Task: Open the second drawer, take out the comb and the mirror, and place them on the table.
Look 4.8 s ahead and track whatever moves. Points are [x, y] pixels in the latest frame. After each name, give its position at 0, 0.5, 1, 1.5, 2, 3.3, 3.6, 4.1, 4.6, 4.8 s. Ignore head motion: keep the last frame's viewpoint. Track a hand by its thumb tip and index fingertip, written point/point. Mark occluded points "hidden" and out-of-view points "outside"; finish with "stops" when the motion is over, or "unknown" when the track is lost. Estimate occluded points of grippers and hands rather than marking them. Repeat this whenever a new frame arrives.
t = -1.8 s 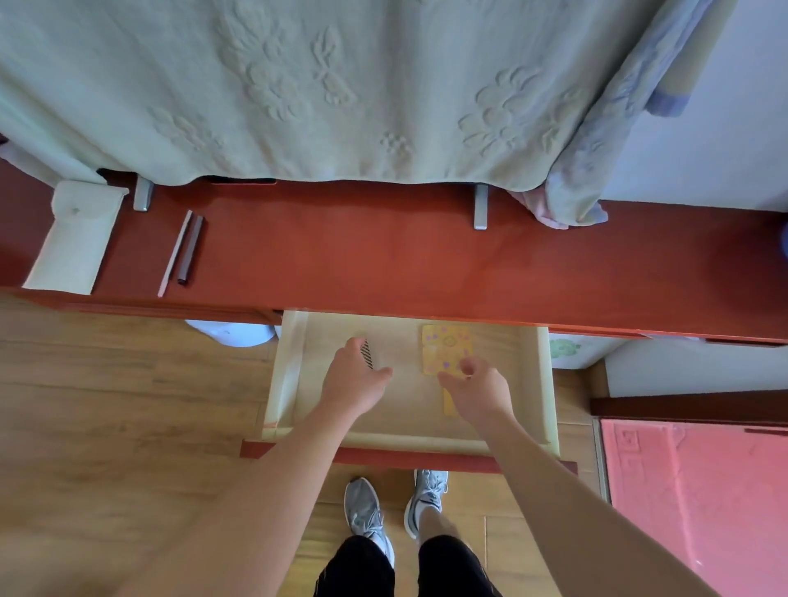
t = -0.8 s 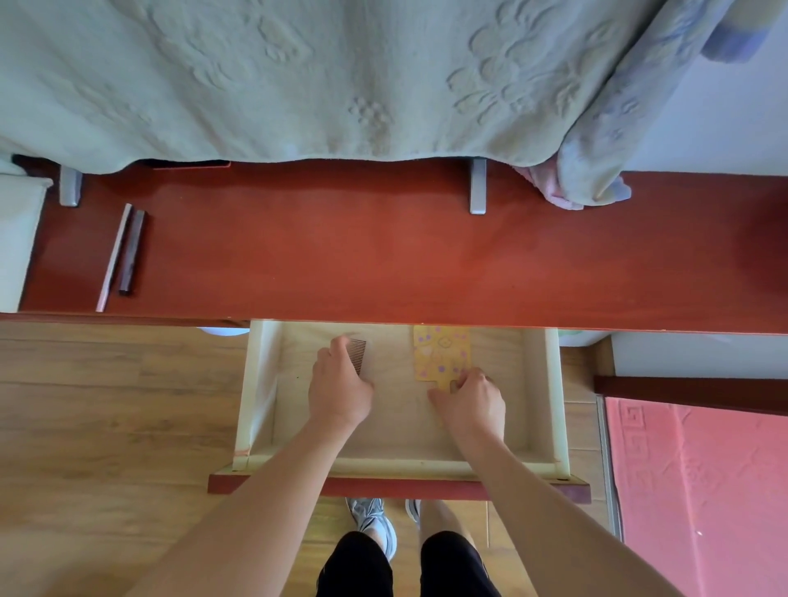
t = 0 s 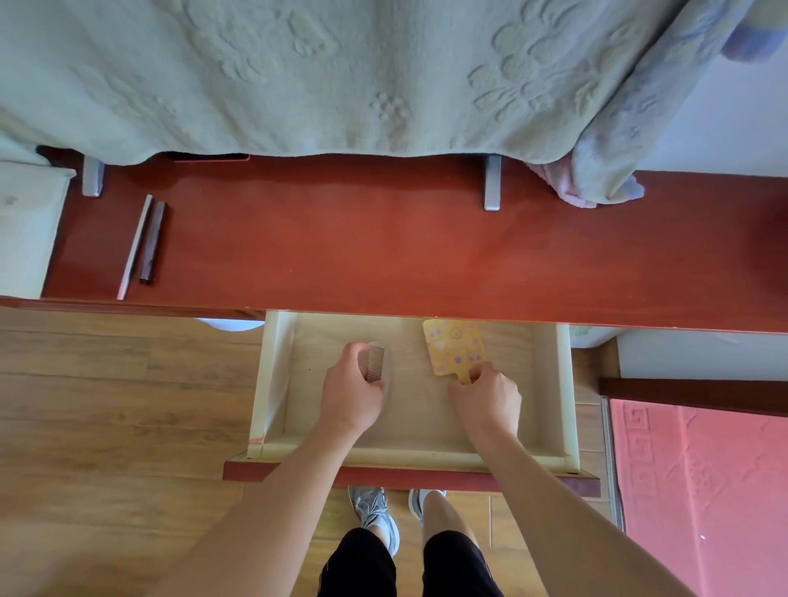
cream comb: [374, 367] [375, 389] [347, 410] [328, 388] [355, 297] [391, 249] stops
yellow hand mirror: [456, 351] [445, 353] [420, 372] [420, 336] [439, 258] [450, 222] stops
left hand: [377, 380]/[369, 348] [377, 386]/[364, 352] [350, 402]/[329, 362] [336, 383]/[311, 338] [360, 298]/[338, 257] [396, 247]/[385, 204] [394, 249]/[386, 206] [391, 253]/[385, 210] [393, 253]/[383, 207] [383, 256]/[370, 210]
right hand: [461, 384]/[469, 387] [455, 392]/[467, 399] [434, 414]/[442, 410] [436, 402]/[443, 402] [451, 309]/[458, 305] [444, 259]/[454, 270] [442, 267]/[453, 278] [440, 269]/[452, 276] [439, 262]/[453, 266] [442, 262]/[459, 258]

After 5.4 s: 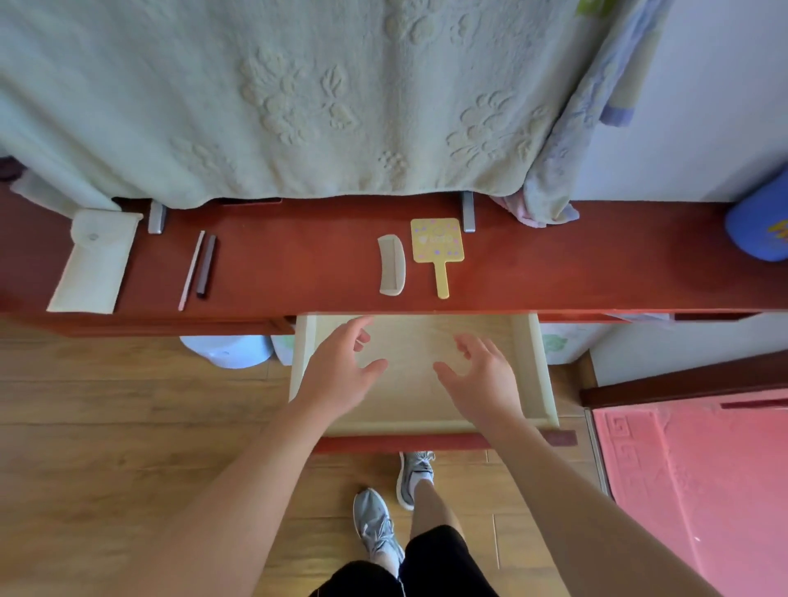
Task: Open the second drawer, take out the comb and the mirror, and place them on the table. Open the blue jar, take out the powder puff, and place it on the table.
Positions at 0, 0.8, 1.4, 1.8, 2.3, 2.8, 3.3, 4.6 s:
wooden drawer with red front: [416, 386] [421, 384] [420, 358] [419, 343] [417, 326] [414, 319] [409, 330] [409, 330]
left hand: [385, 358]/[371, 317] [370, 451]/[364, 428] [370, 389]/[355, 351] [372, 353]/[351, 290] [367, 330]/[351, 297] [366, 312]/[350, 300] [364, 316]/[352, 302] [766, 318]/[725, 266]
right hand: [438, 361]/[455, 338] [478, 450]/[476, 425] [472, 391]/[476, 362] [466, 349]/[480, 292] [466, 328]/[477, 299] [466, 313]/[478, 295] [468, 316]/[477, 297] outside

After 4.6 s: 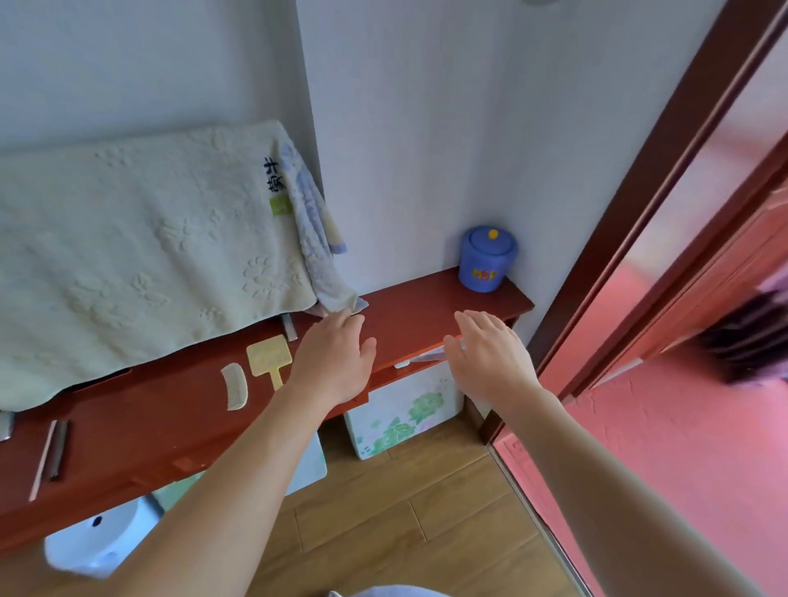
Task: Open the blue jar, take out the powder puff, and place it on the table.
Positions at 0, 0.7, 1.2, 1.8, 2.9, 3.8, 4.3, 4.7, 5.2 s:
blue jar lid with yellow knob: [491, 240] [491, 240] [491, 240] [491, 240] [494, 240] [459, 245] [445, 278] [443, 288] [450, 288]
left hand: [372, 335]/[362, 316] [447, 298]/[440, 283] [475, 250]/[464, 243] [480, 228]/[478, 219] [492, 233]/[496, 236] [455, 244]/[458, 240] [442, 274]/[444, 273] [440, 284]/[443, 284] [447, 283]/[449, 282]
right hand: [453, 334]/[460, 327] [525, 303]/[529, 300] [538, 248]/[537, 240] [507, 239]/[518, 232] [492, 255]/[514, 239] [489, 258]/[507, 244] [489, 256]/[510, 241] stops

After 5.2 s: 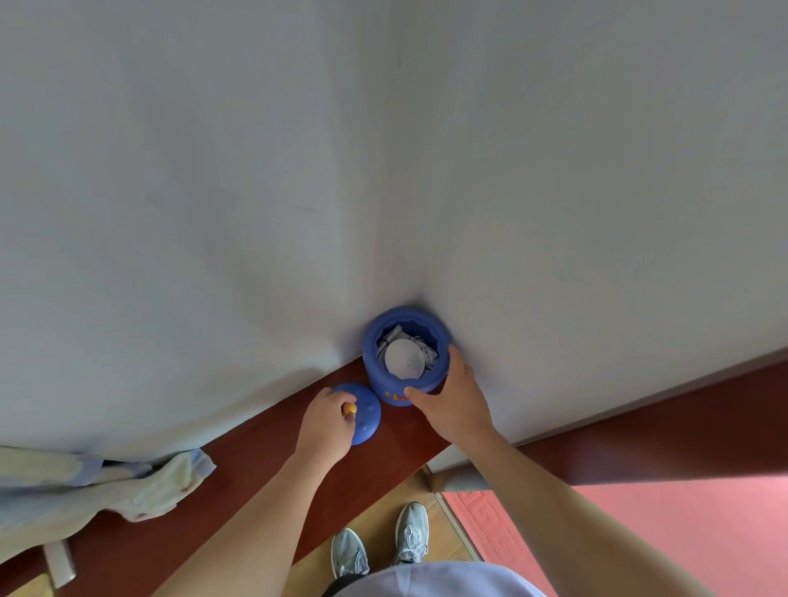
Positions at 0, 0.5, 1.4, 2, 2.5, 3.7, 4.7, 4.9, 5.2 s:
round white powder puff: [404, 358] [404, 358] [423, 362] [424, 361] [416, 342] [290, 433] [290, 440] stops
left hand: [347, 407]/[351, 399] [351, 378]/[349, 359] [412, 353]/[411, 349] [409, 356]/[422, 352] [407, 335]/[414, 323] [282, 430]/[280, 417] [275, 437]/[277, 427] [272, 439]/[274, 429] [271, 441]/[270, 427]

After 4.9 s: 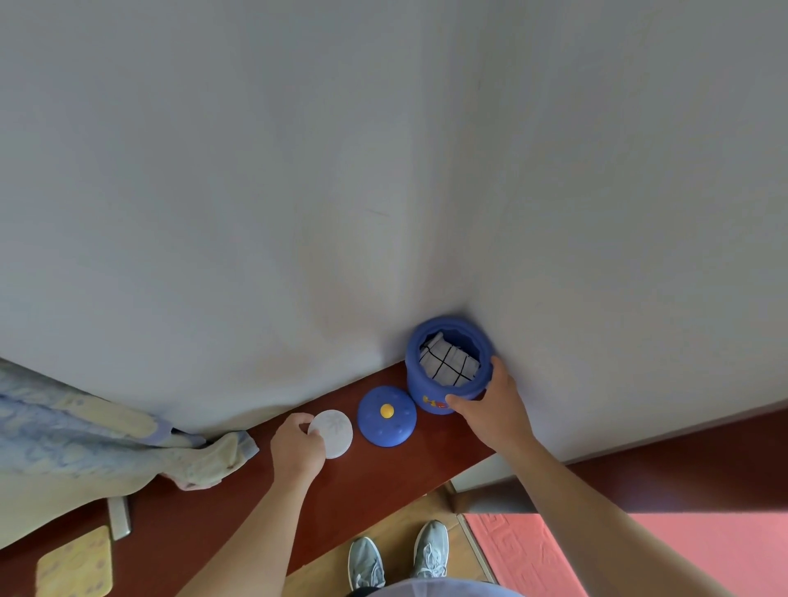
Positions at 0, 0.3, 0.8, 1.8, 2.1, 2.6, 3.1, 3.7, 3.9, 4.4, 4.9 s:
blue jar lid with yellow knob: [387, 415] [387, 415] [391, 415] [386, 400] [395, 375] [453, 349] [460, 352] stops
left hand: [311, 430]/[314, 421] [310, 433]/[310, 419] [397, 413]/[391, 390] [382, 404]/[386, 394] [390, 379]/[394, 367] [448, 346]/[446, 350] [455, 349]/[450, 355] [459, 350]/[457, 347] [460, 343]/[457, 329] [462, 350]/[452, 319] [423, 367]/[415, 339]
right hand: [447, 397]/[485, 356] [446, 397]/[484, 356] [448, 394]/[486, 354] [447, 395]/[484, 355] [449, 394]/[485, 355] [448, 395]/[482, 355] [448, 394]/[484, 354] [448, 395]/[485, 354] [447, 395]/[486, 354] [457, 396]/[485, 353] [478, 367]/[489, 338]

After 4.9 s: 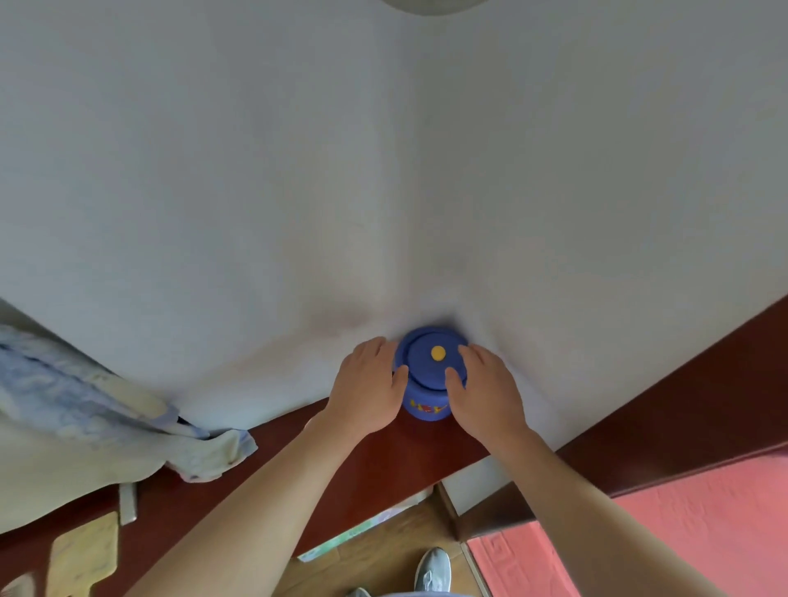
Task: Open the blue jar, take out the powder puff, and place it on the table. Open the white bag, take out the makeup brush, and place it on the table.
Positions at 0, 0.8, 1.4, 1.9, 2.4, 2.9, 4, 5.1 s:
left hand: [401, 365]/[396, 342] [328, 430]/[307, 402] outside outside unknown
right hand: [450, 366]/[464, 342] [421, 394]/[424, 382] outside/[215, 578] outside unknown

